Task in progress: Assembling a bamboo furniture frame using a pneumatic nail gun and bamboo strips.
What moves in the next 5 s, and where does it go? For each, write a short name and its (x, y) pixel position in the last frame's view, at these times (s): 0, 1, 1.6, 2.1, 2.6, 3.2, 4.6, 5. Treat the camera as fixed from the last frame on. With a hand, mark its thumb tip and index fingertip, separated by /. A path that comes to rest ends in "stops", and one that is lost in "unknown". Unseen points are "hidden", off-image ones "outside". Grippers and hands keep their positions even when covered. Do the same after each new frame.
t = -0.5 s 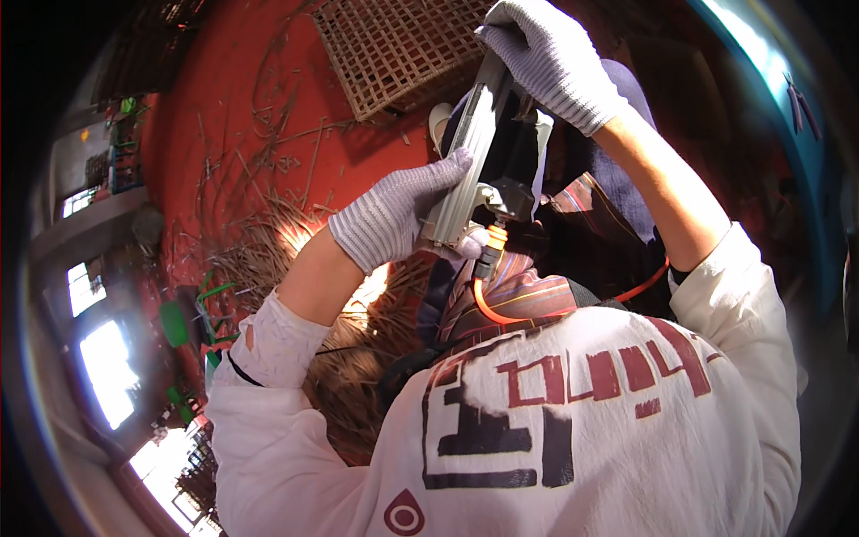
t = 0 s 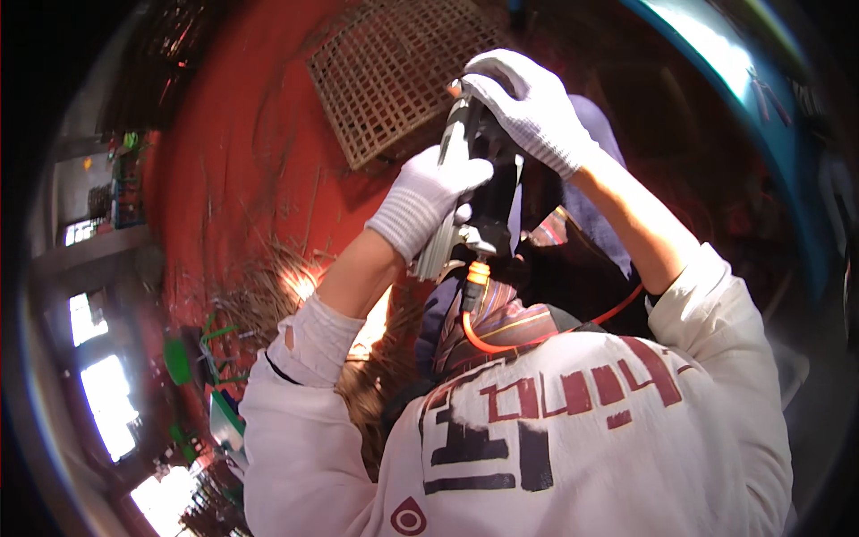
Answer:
pneumatic nail gun: (478, 158) outside (696, 25) (696, 7) stops
woven bamboo lattice frame: (400, 74) (400, 74) (400, 74) (400, 74) (400, 74) (416, 67) (420, 82) (415, 76)
left hand: (490, 166)/(479, 171) (492, 100)/(501, 100) (457, 191)/(457, 182) (382, 178)/(381, 174) (412, 127)/(416, 136) (425, 118)/(436, 120) (316, 87)/(317, 95) (308, 87)/(308, 98)
right hand: (479, 80)/(483, 68) (687, 55)/(650, 38) (685, 37)/(684, 28) outside (510, 127)/(513, 121) (509, 138)/(514, 132) (603, 48)/(597, 51) (581, 43)/(565, 52)

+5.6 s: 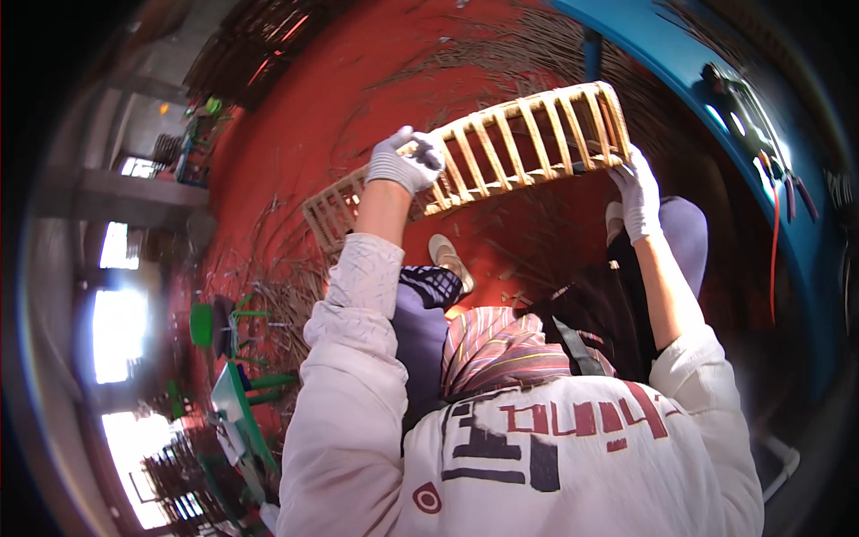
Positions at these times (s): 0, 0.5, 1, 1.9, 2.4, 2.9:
woven bamboo lattice frame: (476, 154) (457, 164) (461, 145) (452, 108) (423, 120) (382, 167)
left hand: (409, 127)/(416, 134) (343, 228)/(346, 230) (354, 227)/(356, 226) (391, 162)/(375, 133) (364, 152)/(346, 133) (346, 224)/(319, 209)
right hand: (637, 157)/(626, 146) (634, 158)/(625, 148) (629, 166)/(624, 152) (584, 147)/(593, 126) (535, 158)/(547, 142) (487, 197)/(490, 166)

